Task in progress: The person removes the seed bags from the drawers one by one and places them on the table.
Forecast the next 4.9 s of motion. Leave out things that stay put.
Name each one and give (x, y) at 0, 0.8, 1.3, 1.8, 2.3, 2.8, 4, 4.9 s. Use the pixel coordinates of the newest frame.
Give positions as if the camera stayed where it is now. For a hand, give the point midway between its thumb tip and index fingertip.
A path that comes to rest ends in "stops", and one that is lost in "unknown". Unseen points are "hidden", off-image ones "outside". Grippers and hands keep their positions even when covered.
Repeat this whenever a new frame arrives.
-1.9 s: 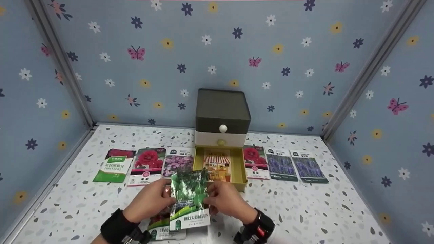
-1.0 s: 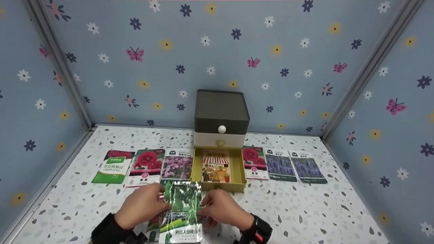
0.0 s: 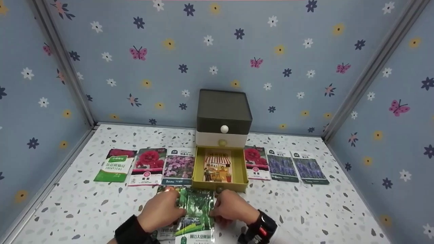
green seed bag: (195, 218) (204, 219) stops
left hand: (176, 205) (185, 207) (186, 208) (188, 200) (196, 178) (205, 165) (209, 174) (210, 177)
right hand: (207, 214) (216, 212) (217, 211) (214, 198) (224, 175) (227, 166) (223, 177) (222, 174)

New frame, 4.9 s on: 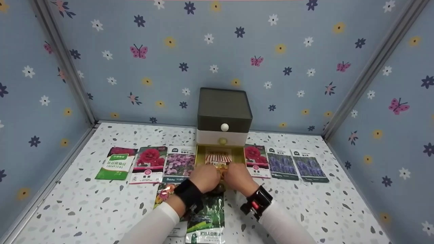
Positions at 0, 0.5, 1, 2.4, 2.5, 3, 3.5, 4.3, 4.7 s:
pink seed bag with striped awning picture: (219, 165) (219, 164) (219, 164) (221, 164) (221, 164) (224, 168) (228, 177) (233, 188) (236, 194)
left hand: (210, 175) (211, 173) (211, 172) (207, 162) (208, 162) (210, 168) (211, 173) (217, 184) (220, 191)
right hand: (222, 172) (224, 171) (224, 169) (227, 164) (227, 165) (232, 168) (236, 175) (242, 182) (244, 187)

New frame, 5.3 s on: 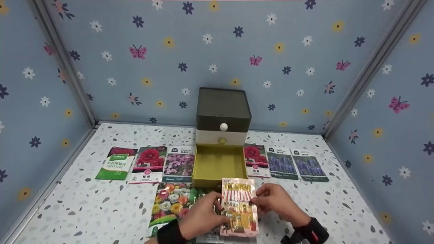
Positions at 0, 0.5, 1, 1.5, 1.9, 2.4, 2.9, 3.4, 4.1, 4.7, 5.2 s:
pink seed bag with striped awning picture: (239, 207) (242, 213) (240, 216) stops
left hand: (223, 204) (226, 212) (225, 214) (223, 214) (223, 213) (215, 193) (200, 144) (199, 120) (200, 116) stops
right hand: (248, 195) (251, 202) (250, 205) (249, 205) (249, 204) (240, 195) (225, 191) (217, 187) (214, 187) (216, 187) (216, 182)

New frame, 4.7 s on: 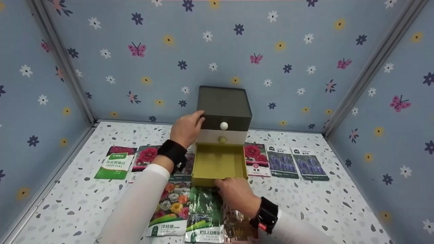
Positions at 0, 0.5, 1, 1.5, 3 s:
yellow drawer: (220, 166) (220, 166) (220, 166) (218, 156) (217, 149)
right hand: (216, 186) (216, 181) (217, 171) (217, 166) (213, 152)

